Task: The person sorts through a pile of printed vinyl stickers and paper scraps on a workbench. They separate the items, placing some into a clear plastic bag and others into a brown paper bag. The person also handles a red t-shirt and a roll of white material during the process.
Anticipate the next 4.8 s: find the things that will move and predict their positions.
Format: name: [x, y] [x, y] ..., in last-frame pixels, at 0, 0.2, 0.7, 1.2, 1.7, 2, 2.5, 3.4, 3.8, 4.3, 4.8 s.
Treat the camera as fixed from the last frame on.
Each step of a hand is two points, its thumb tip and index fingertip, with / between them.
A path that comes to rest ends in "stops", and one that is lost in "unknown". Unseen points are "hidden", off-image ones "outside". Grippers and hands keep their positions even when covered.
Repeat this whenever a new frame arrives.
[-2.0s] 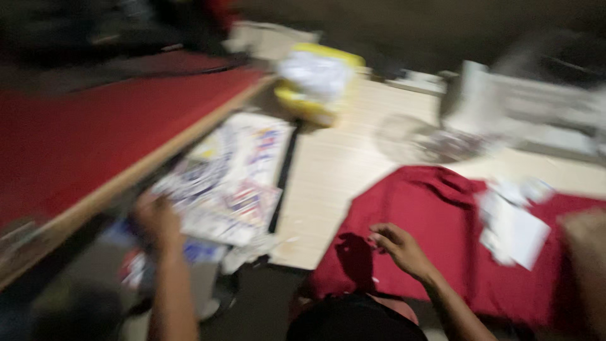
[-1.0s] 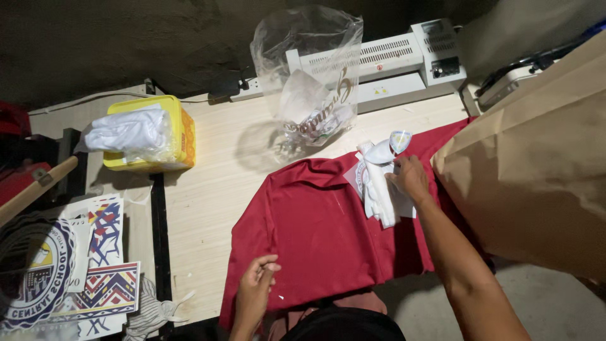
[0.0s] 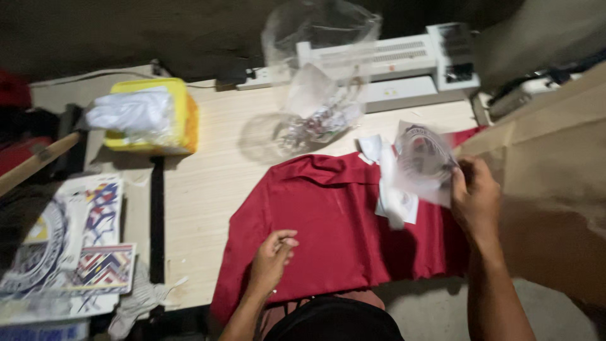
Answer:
translucent square sheet with round seal: [424, 163] [357, 187] [160, 229] [67, 227] hidden hidden hidden hidden hidden hidden hidden
bundle of long white transfer strips: [391, 188] [391, 188] [391, 188] [391, 188] [391, 188] [391, 188] [394, 189] [413, 198] [427, 193] [360, 156] [310, 182]
left hand: [292, 239]/[296, 233] [289, 231]/[293, 219] [139, 260]/[145, 249] [16, 258]/[11, 259] [99, 261]/[103, 258] [223, 255]/[228, 247] [286, 256]/[289, 249] [345, 211]/[347, 204] [402, 204]/[403, 178] [380, 158]/[384, 140] [323, 169]/[329, 160]
right hand: [458, 170]/[459, 163] [393, 187]/[390, 178] [255, 224]/[252, 220] [226, 239]/[226, 236] [312, 226]/[314, 222] [392, 196]/[401, 190] [387, 175]/[402, 170] [416, 200]/[423, 194] [433, 186]/[432, 179] [401, 185]/[380, 178] [379, 190]/[391, 177]

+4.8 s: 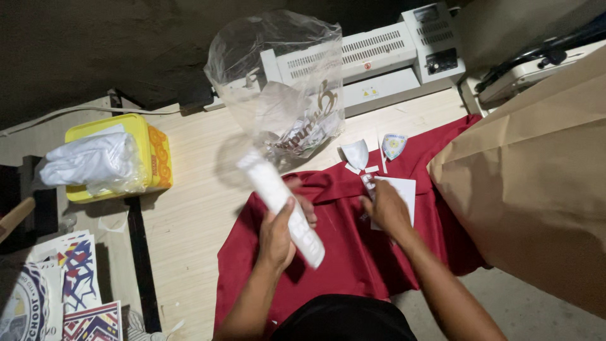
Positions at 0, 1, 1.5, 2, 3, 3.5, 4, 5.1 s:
bundle of long white transfer strips: [282, 208] [318, 229] [289, 239] [297, 240] [338, 222] [323, 222] [311, 214] [312, 217]
round logo cutout: [394, 206] [394, 206] [394, 206] [387, 202] [352, 209] [328, 216] [309, 207] [316, 211]
shield cutout with yellow emblem: [394, 145] [394, 145] [394, 145] [394, 145] [394, 145] [394, 145] [390, 143] [315, 219]
left hand: [291, 198]/[297, 184] [308, 213]/[327, 205] [293, 226]/[298, 214] [303, 228]/[306, 216] [310, 201]/[348, 197] [306, 205]/[332, 196] [290, 195]/[319, 189] [286, 198]/[317, 190]
right hand: [360, 197]/[371, 180] [319, 215]/[316, 200] [387, 207]/[408, 193] [381, 205]/[393, 196] [359, 211]/[355, 192] [360, 169]/[368, 156] [394, 142]/[397, 136] [350, 149]/[366, 128]

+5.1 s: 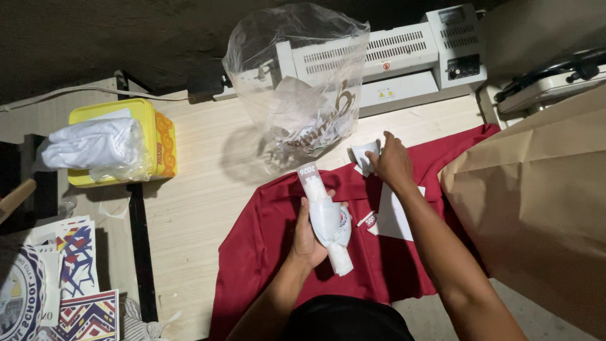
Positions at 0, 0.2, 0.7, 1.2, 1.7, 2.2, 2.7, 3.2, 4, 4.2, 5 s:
bundle of long white transfer strips: [327, 221] [323, 222] [328, 221] [320, 225] [325, 217] [343, 212] [327, 221] [337, 219] [330, 224] stops
white shield cutout: [365, 155] [362, 155] [333, 216] [322, 225] [327, 217] [347, 209] [333, 222] [342, 220] [337, 226] [339, 226] [335, 229]
left hand: [300, 199]/[332, 192] [295, 200]/[330, 193] [294, 202]/[332, 192] [292, 203]/[327, 194] [301, 196]/[332, 188] [325, 189]/[352, 182] [307, 199]/[334, 190] [321, 198]/[346, 192] [315, 204]/[339, 198] [317, 204]/[342, 198] [313, 207]/[337, 201]
right hand: [367, 152]/[386, 131] [368, 151]/[374, 138] [339, 211]/[340, 189] [398, 144]/[404, 136] [406, 116]/[412, 114] [363, 210]/[366, 204] [395, 176]/[404, 169] [364, 215]/[366, 203] [381, 214]/[378, 209] [381, 210]/[380, 201] [368, 226]/[370, 221]

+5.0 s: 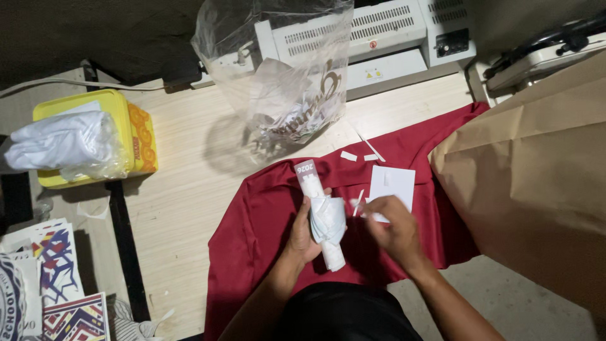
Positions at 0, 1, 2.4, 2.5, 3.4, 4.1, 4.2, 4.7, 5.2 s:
bundle of long white transfer strips: [321, 217] [313, 225] outside outside outside stops
white rectangular card: [391, 190] [391, 190] [391, 190] [391, 190] [391, 190] [385, 200] [387, 201] [377, 239] [265, 281]
left hand: [304, 198]/[328, 191] [293, 205]/[320, 192] outside outside outside [274, 285]/[276, 273] [306, 282]/[309, 271] [321, 269]/[320, 249] [251, 293]/[252, 278]
right hand: [362, 214]/[363, 209] [337, 224]/[339, 209] [184, 329]/[185, 310] [171, 339]/[173, 318] [226, 313]/[228, 297] [384, 215]/[413, 201] [387, 214]/[407, 205] [390, 254]/[395, 258] [298, 275]/[299, 266]

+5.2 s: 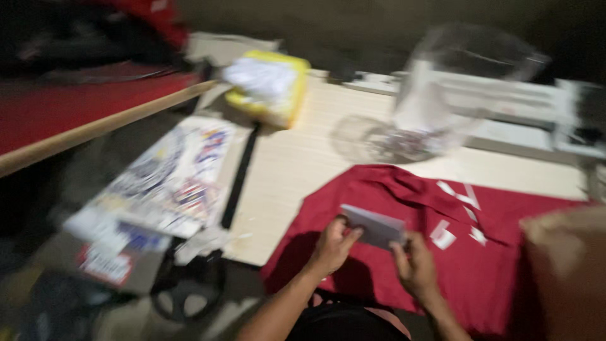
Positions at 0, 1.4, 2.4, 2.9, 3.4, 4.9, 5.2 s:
white rectangular card: [373, 226] [357, 204] [286, 93] stops
white cloth in plastic wrap: [261, 78] [270, 76] [271, 72] [281, 71] stops
small white paper scraps: [464, 204] [464, 204] [464, 204] [464, 204] [464, 204] [406, 233] [414, 230]
left hand: [363, 226]/[364, 219] [276, 88]/[279, 67] [283, 85]/[288, 71] [303, 109]/[304, 94] [336, 159]/[338, 144] [414, 214]/[420, 223] [425, 209]/[433, 220]
right hand: [392, 242]/[397, 235] [376, 224]/[376, 220] [353, 215]/[350, 216] [405, 271]/[402, 267] [471, 263]/[478, 262] [466, 207]/[476, 206] [475, 207]/[474, 209]

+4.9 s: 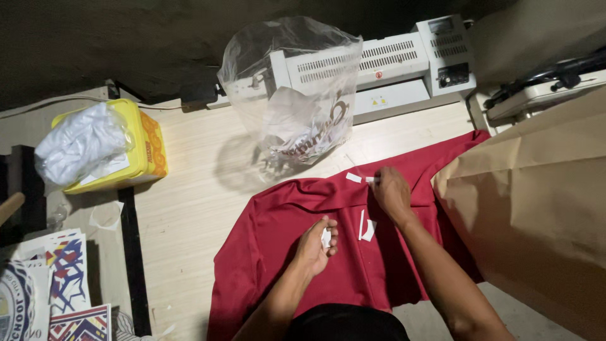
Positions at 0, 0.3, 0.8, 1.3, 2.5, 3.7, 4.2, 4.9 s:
small white paper scraps: [327, 238] [332, 234] [335, 232] [362, 181] [313, 266] hidden hidden hidden
clear plastic bag with lettering: [295, 97] [295, 97] [295, 97] [295, 97] [295, 97] [319, 97] [297, 107] [130, 150]
left hand: [324, 219]/[333, 224] [330, 212]/[343, 218] [339, 219]/[346, 220] [366, 181]/[361, 173] [300, 251]/[321, 257] [330, 38]/[312, 33] [252, 197]/[251, 183] [166, 331]/[124, 316]
right hand: [371, 183]/[379, 177] [378, 179]/[378, 180] [380, 198]/[383, 190] [381, 228]/[378, 218] [350, 267]/[346, 264] [369, 285]/[367, 274] [362, 104]/[405, 40] [193, 149]/[181, 143]

